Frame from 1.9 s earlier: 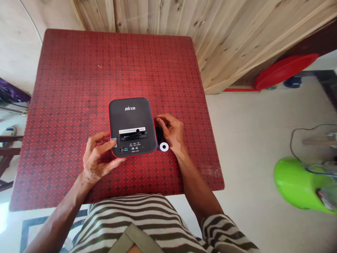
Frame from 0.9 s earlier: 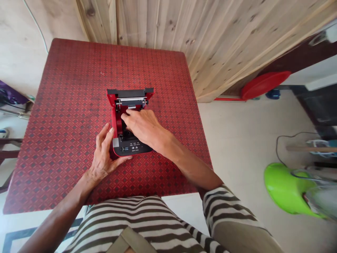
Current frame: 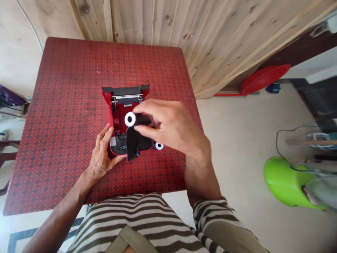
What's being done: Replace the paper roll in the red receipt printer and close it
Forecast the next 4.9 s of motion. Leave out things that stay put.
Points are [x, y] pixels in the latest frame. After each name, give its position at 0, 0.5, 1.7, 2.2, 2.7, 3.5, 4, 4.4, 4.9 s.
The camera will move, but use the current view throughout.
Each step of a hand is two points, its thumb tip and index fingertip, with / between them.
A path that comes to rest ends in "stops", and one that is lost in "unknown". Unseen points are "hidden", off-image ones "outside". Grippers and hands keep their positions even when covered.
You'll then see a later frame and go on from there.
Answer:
black paper roll with white end: [136, 120] [156, 113] hidden [157, 115] stops
black paper roll with white end: [158, 145] [158, 145] [136, 139] [125, 122] [125, 122] [128, 122] stops
left hand: [127, 155]/[111, 129] [128, 154]/[111, 129] [126, 155]/[111, 129] [128, 155]/[112, 129] [128, 155]/[113, 129] [114, 110]/[104, 69] [128, 160]/[128, 129] [128, 155]/[128, 129] [124, 153]/[116, 141]
right hand: [136, 123]/[131, 115] [150, 116]/[157, 113] [133, 152]/[134, 139] [127, 123]/[127, 123] [125, 120]/[125, 122] [137, 138]/[132, 143] [139, 142]/[131, 144] [139, 145]/[134, 138] [154, 147]/[149, 156]

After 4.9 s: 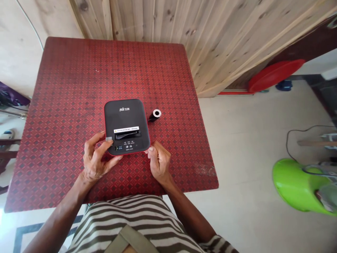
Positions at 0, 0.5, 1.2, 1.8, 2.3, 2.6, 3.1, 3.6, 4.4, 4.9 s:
red and black receipt printer: [127, 126] [127, 127] [128, 128] [126, 123] [126, 123] [126, 122] [123, 121] [125, 122] [128, 122] [128, 123]
black paper roll with white end: [155, 115] [155, 115] [155, 115] [155, 115] [155, 115] [155, 115] [155, 115] [155, 114] [121, 123] [122, 122]
black paper roll with white end: [125, 121] [125, 121] [125, 121] [123, 124] [121, 121] [148, 128] [154, 148] stops
left hand: [121, 154]/[112, 141] [121, 153]/[111, 140] [122, 154]/[110, 140] [121, 154]/[110, 140] [123, 155]/[107, 136] stops
right hand: [152, 148]/[146, 157] [151, 142]/[147, 155] [150, 142]/[149, 156] [125, 119]/[122, 120] [123, 119]/[121, 120] [147, 137]/[145, 124] [152, 155]/[152, 147] [151, 120]/[153, 109] [129, 120]/[125, 123] [130, 121]/[119, 122]

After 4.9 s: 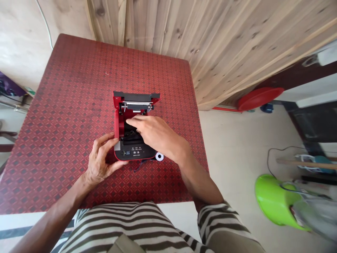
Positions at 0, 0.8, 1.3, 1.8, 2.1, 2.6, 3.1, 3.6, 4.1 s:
left hand: [128, 159]/[117, 139] [127, 124]/[133, 100] [134, 163]/[135, 135] [132, 159]/[126, 137] [126, 157]/[120, 143] [125, 157]/[118, 144] [126, 157]/[118, 144] [131, 163]/[117, 135] [130, 158]/[119, 134]
right hand: [138, 126]/[126, 126] [141, 147]/[139, 150] [140, 149]/[140, 151] [164, 128]/[159, 134] [160, 127]/[157, 133] [160, 128]/[157, 133] [163, 128]/[160, 133] [129, 120]/[125, 119] [129, 119]/[125, 120]

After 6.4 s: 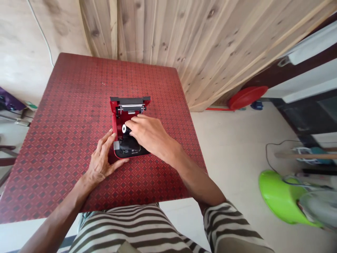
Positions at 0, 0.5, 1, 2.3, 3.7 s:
left hand: [127, 158]/[114, 134] [127, 159]/[114, 134] [119, 152]/[107, 120] [131, 161]/[131, 132] [124, 158]/[117, 144]
right hand: [130, 129]/[128, 130] [129, 126]/[126, 130] [133, 140]/[128, 142] [161, 146]/[157, 140] [143, 164]/[149, 147]

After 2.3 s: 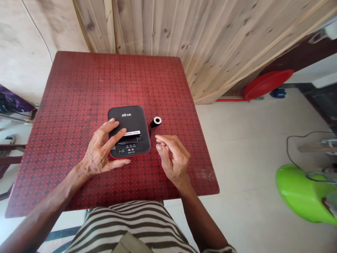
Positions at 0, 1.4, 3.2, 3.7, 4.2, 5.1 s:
red and black receipt printer: [129, 131] [128, 133] [126, 126] [125, 125] [124, 124] [126, 126]
black paper roll with white end: [156, 122] [156, 122] [156, 122] [156, 122] [156, 122] [130, 128]
black paper roll with white end: hidden hidden hidden [162, 151] [152, 150] [152, 150]
left hand: [128, 161]/[125, 132] [122, 158]/[112, 144] [122, 157]/[111, 141] stops
right hand: [158, 145]/[154, 139] [141, 163]/[147, 145] unknown

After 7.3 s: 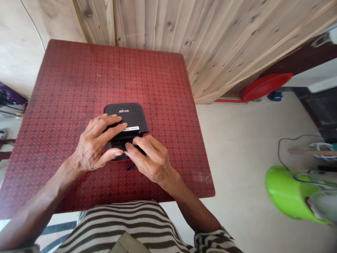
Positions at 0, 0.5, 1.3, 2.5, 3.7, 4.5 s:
black paper roll with white end: hidden hidden hidden [124, 130] [161, 114] [155, 124]
left hand: [120, 153]/[125, 126] [126, 166]/[128, 132] [119, 160]/[109, 146] [120, 159]/[108, 146] [120, 158]/[107, 141] [120, 158]/[107, 141]
right hand: [129, 150]/[125, 148] [140, 144]/[137, 136] [145, 129]/[138, 131] [152, 126]/[147, 125] [153, 122]/[156, 112] [154, 152]/[155, 144]

